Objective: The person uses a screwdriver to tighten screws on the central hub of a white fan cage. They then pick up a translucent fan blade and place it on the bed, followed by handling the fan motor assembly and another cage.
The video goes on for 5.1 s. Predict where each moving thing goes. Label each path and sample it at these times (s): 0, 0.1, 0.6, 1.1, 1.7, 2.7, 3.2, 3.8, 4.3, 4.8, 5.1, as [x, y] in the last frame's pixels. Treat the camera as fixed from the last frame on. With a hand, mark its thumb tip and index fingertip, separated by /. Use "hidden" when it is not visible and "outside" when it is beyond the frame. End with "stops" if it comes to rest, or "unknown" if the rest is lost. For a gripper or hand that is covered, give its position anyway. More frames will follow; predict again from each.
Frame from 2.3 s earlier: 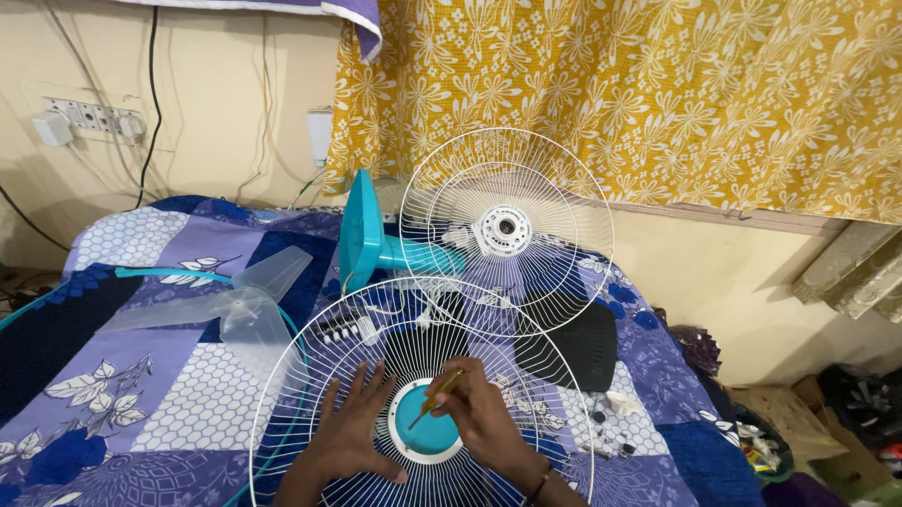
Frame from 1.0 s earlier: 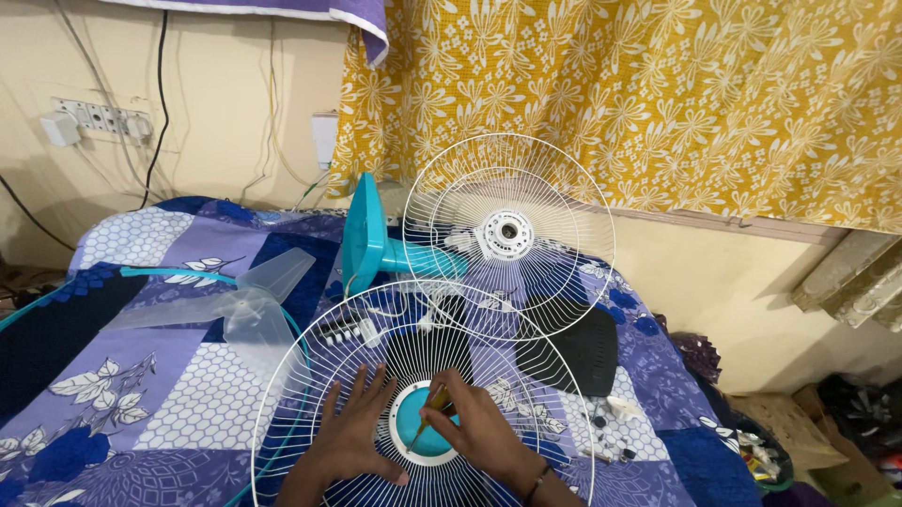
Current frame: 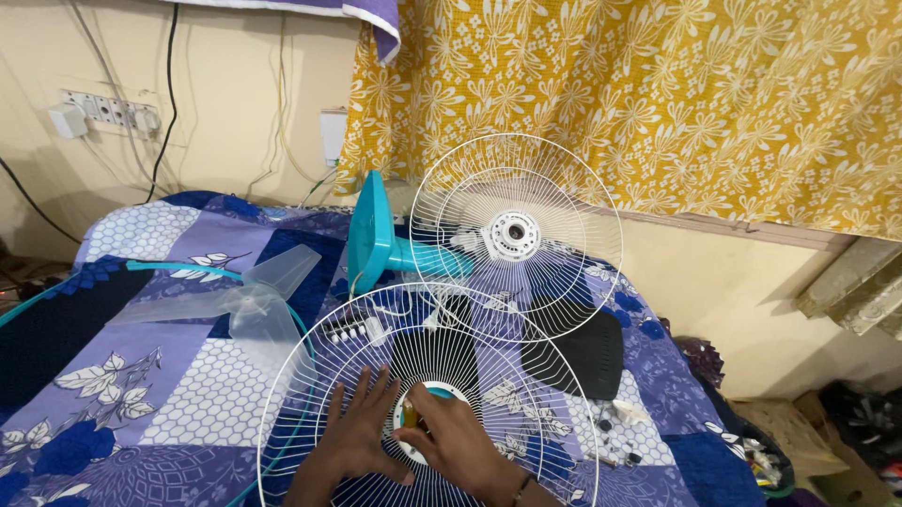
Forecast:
yellow-handled screwdriver: [410, 417] [413, 415] [424, 416] [409, 414] hidden hidden hidden [433, 434] [443, 395] [439, 416] [440, 418]
right hand: [392, 435]/[410, 407] [395, 428]/[408, 400] [408, 426]/[427, 396] [402, 433]/[404, 405] [423, 432]/[415, 423] [414, 426]/[424, 423] [417, 428]/[426, 411] [442, 433]/[454, 412] [448, 385]/[445, 379] [444, 402]/[438, 402] [443, 406]/[437, 403]

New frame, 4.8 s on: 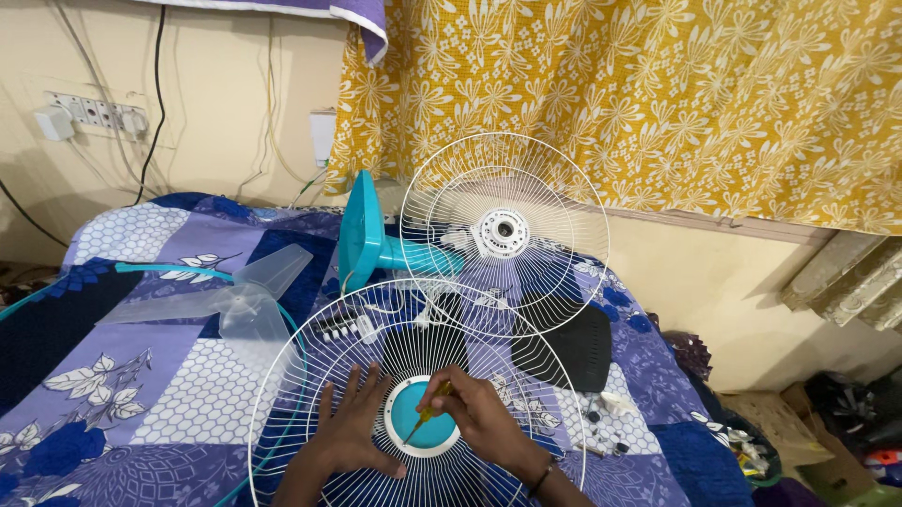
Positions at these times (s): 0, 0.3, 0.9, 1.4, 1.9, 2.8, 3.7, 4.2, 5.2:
yellow-handled screwdriver: [430, 410] [430, 411] [419, 409] [407, 406] [408, 427] [427, 406] [420, 408] [398, 403] [414, 412]
right hand: [434, 396]/[428, 395] [433, 399]/[427, 397] [415, 414]/[417, 397] [401, 417]/[404, 400] [398, 422]/[408, 403] [423, 414]/[423, 392] [417, 424]/[415, 399] [394, 419]/[388, 395] [397, 425]/[409, 409]

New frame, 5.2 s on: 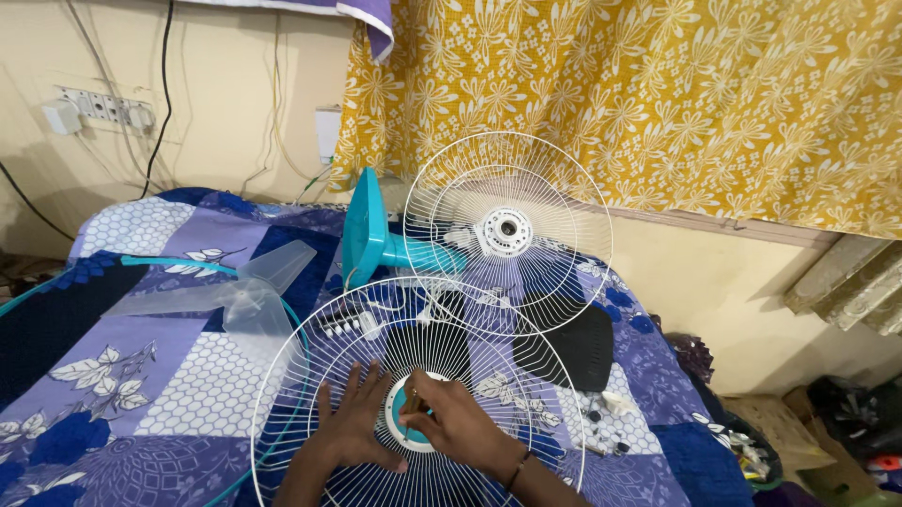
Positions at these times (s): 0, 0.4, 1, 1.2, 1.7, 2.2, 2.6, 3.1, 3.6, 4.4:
yellow-handled screwdriver: [417, 407] [416, 407] [418, 404] [419, 404] [428, 403] [449, 386] [485, 367] [482, 375] stops
left hand: [400, 479]/[386, 376] [400, 480]/[385, 375] [402, 478]/[386, 375] [402, 479]/[386, 375] [402, 478]/[388, 375] [404, 478]/[389, 373] [410, 476]/[414, 412] [406, 474]/[404, 439] [400, 470]/[403, 434] [408, 463]/[399, 423]
right hand: [400, 420]/[412, 404] [399, 418]/[412, 394] [403, 408]/[416, 390] [403, 406]/[418, 387] [415, 401]/[433, 388] [441, 382]/[456, 363] [478, 356]/[495, 345] [474, 366]/[489, 353] [476, 365]/[489, 355] [476, 393]/[491, 368]

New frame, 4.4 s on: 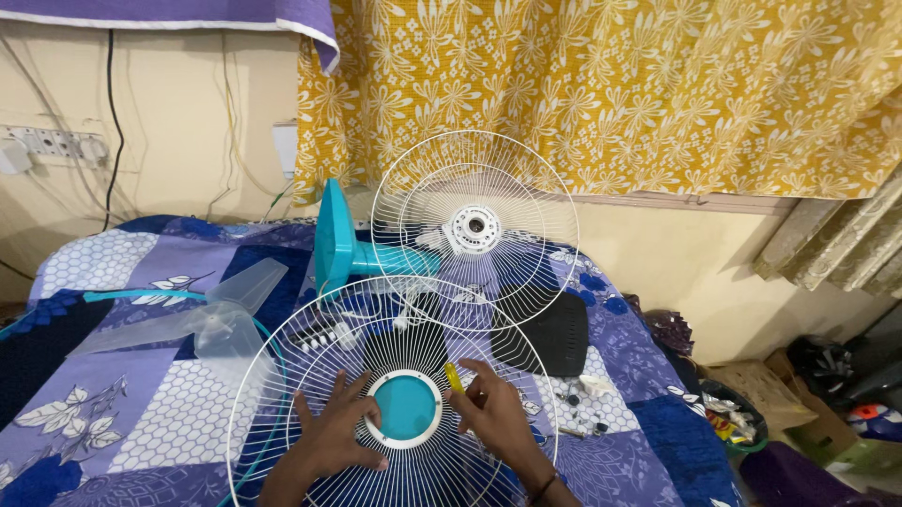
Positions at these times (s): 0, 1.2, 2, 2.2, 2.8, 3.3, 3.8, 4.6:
yellow-handled screwdriver: [454, 380] [546, 372] [537, 390] [539, 390] [558, 383] [560, 388] [501, 382] [492, 384]
white wire fan cage with teal hub: [403, 408] [392, 399] [393, 403] [392, 403] [417, 350] [416, 346] [375, 336] [379, 337]
left hand: [388, 473]/[376, 434] [384, 462]/[368, 418] [371, 393]/[346, 354] [313, 388]/[287, 360] [273, 402]/[274, 386] [297, 406]/[303, 397] [231, 399]/[247, 384] [211, 411]/[241, 388]
right hand: [450, 394]/[462, 368] [525, 378]/[539, 364] [530, 390]/[518, 394] [528, 389]/[517, 391] [548, 385]/[540, 379] [551, 386]/[543, 386] [502, 403]/[498, 388] [539, 377]/[532, 370]

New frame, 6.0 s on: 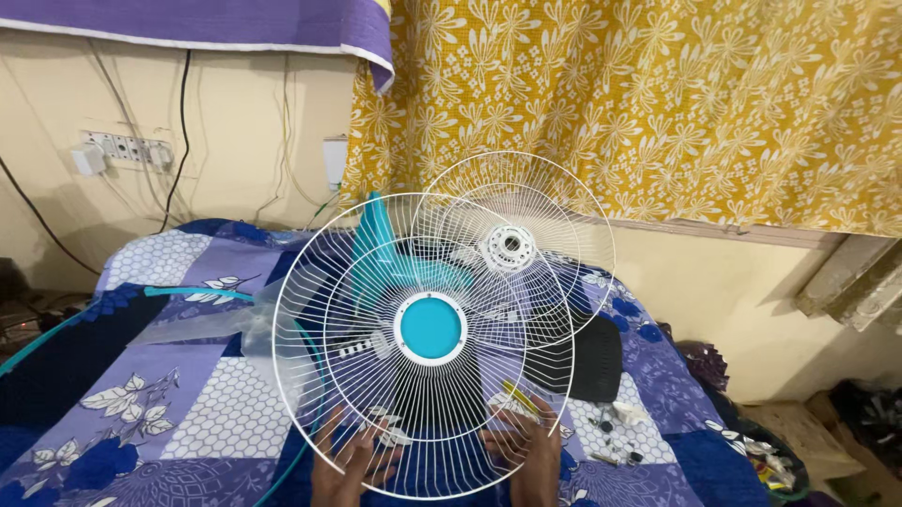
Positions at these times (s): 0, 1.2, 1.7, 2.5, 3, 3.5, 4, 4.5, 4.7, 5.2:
white wire fan cage with teal hub: [430, 328] [418, 314] [398, 324] [290, 363] [171, 412] [105, 402] [366, 308] stops
translucent three-wing fan blade: [265, 320] [265, 320] [255, 326] outside [51, 274] [100, 278] [172, 288] [370, 260] [428, 266] [526, 303]
left hand: [362, 440]/[338, 414] [275, 386]/[255, 380] [308, 365]/[253, 367] [4, 402]/outside [101, 395]/[53, 362] [133, 404]/[88, 368] [193, 401]/[150, 363] [359, 377]/[332, 324] [411, 379]/[386, 327] [493, 403]/[476, 348]
right hand: [529, 417]/[534, 399] [512, 407]/[530, 379] [502, 404]/[521, 382] [437, 404]/[457, 376] [349, 400]/[365, 371] [297, 381]/[293, 381] [321, 391]/[316, 383] [449, 365]/[440, 357] [498, 360]/[486, 355] [548, 363]/[537, 355]

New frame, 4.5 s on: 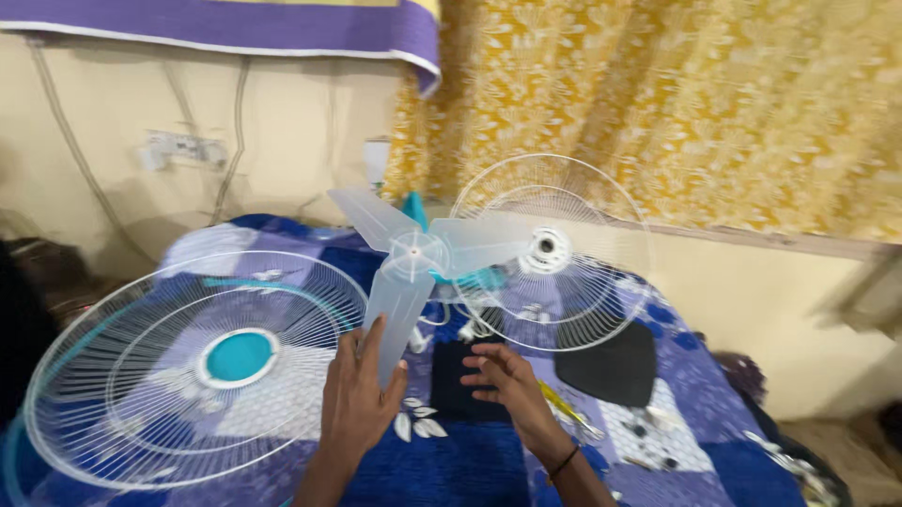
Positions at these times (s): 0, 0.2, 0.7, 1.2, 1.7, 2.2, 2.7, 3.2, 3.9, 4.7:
translucent three-wing fan blade: [416, 255] [469, 263] [562, 304] [589, 341] [595, 358] [606, 384] [624, 403] [578, 401] [646, 379] [670, 376]
left hand: [401, 366]/[377, 314] [448, 371]/[427, 319] [526, 400]/[511, 345] [535, 428]/[532, 365] [524, 434]/[527, 378] [485, 394]/[489, 374] [494, 394]/[492, 374] [515, 412]/[514, 380] [528, 382]/[513, 337] [609, 409]/[597, 400]
right hand: [484, 360]/[475, 352] [532, 358]/[520, 352] [582, 364]/[570, 356] [585, 382]/[580, 367] [626, 388]/[604, 383] [641, 409]/[623, 408] [658, 391]/[644, 413] [606, 398]/[625, 386] [617, 430]/[655, 388] [663, 423]/[669, 382]

